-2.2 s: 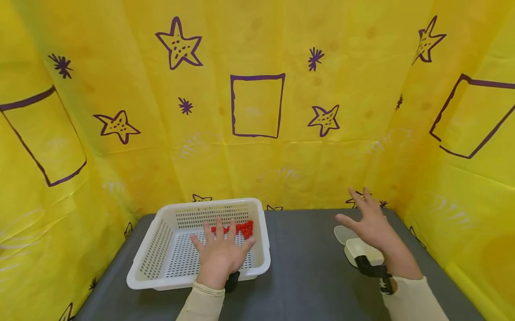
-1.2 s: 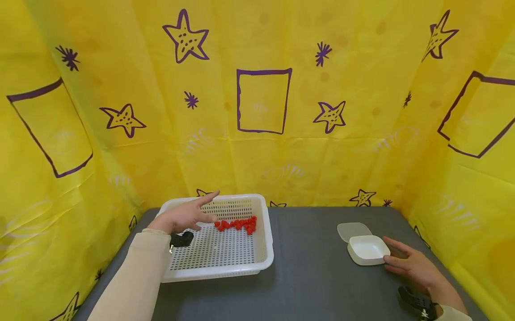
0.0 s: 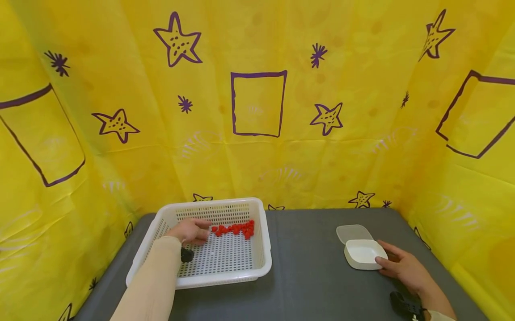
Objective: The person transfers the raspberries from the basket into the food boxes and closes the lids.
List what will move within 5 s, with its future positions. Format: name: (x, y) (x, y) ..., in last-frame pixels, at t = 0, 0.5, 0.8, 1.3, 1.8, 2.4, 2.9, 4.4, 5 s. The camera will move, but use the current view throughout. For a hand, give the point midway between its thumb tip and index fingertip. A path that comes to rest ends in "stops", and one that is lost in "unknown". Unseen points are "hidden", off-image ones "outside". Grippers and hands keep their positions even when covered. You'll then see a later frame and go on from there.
red raspberry: (214, 229) (214, 229) (214, 229) (216, 229) (217, 225) (231, 202) (277, 196) (356, 252) (363, 261)
left hand: (207, 231) (211, 232) (212, 233) (211, 235) (212, 233) (228, 206) (276, 199) (355, 256) (357, 254)

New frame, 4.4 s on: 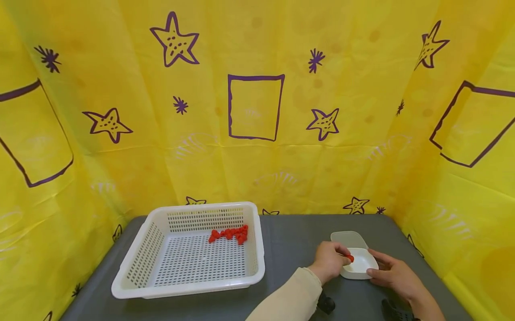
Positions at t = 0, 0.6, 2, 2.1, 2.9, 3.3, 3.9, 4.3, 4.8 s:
red raspberry: (351, 259) (357, 267) stops
left hand: (350, 262) (352, 260) (223, 210) (220, 216) (200, 240) (200, 241) (202, 241) (203, 242) (207, 242)

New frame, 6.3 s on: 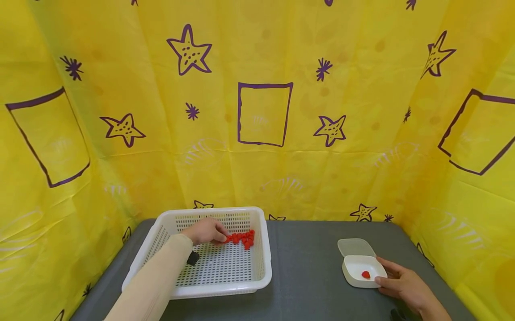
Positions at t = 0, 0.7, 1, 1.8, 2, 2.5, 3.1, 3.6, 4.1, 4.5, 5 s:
red raspberry: (227, 240) (266, 219) (295, 212) (353, 240) (357, 252) (362, 266) (357, 270) stops
left hand: (223, 241) (261, 221) (293, 213) (352, 244) (356, 257) (361, 271) (367, 261) (342, 190) (256, 172) (222, 189) (219, 224)

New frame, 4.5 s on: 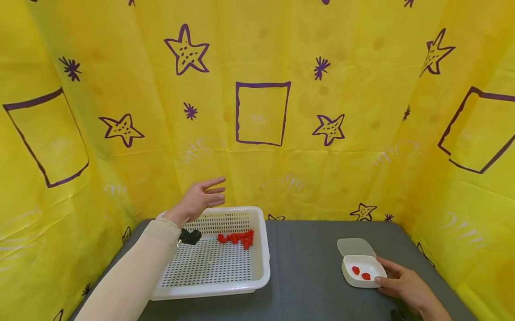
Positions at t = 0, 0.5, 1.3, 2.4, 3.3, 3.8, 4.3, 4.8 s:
red raspberry: (220, 236) (220, 236) (220, 236) (219, 240) (218, 241) (219, 237) (231, 219) (249, 207)
left hand: (220, 188) (218, 224) (216, 238) (217, 244) (213, 247) (215, 239) (228, 222) (246, 208)

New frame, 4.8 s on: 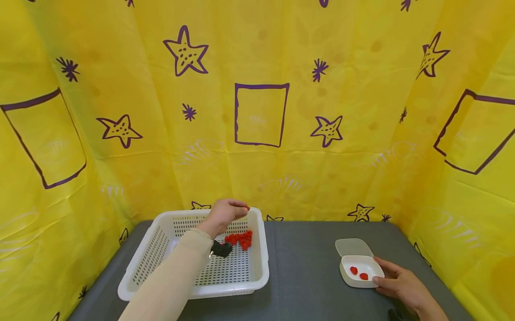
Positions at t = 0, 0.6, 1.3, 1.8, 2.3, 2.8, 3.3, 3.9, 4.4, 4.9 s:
red raspberry: (248, 208) (282, 199) (331, 231) (346, 255) (348, 261) (353, 277) stops
left hand: (245, 209) (281, 201) (332, 233) (347, 258) (350, 264) (353, 264) (356, 236) (311, 188) (253, 203) (225, 227)

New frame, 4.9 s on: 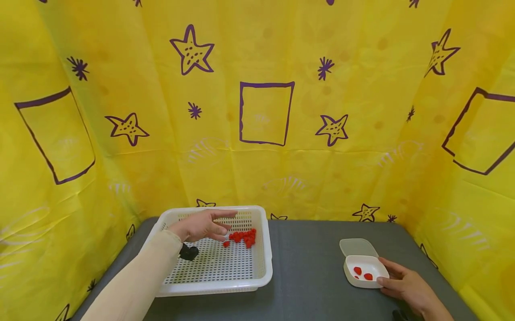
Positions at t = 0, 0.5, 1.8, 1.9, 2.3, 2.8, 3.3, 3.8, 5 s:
red raspberry: (226, 244) (226, 244) (225, 244) (225, 244) (225, 239) (231, 230) (250, 215) (290, 212) (361, 266)
left hand: (229, 225) (222, 240) (222, 249) (221, 248) (220, 243) (226, 232) (248, 216) (290, 214) (362, 271)

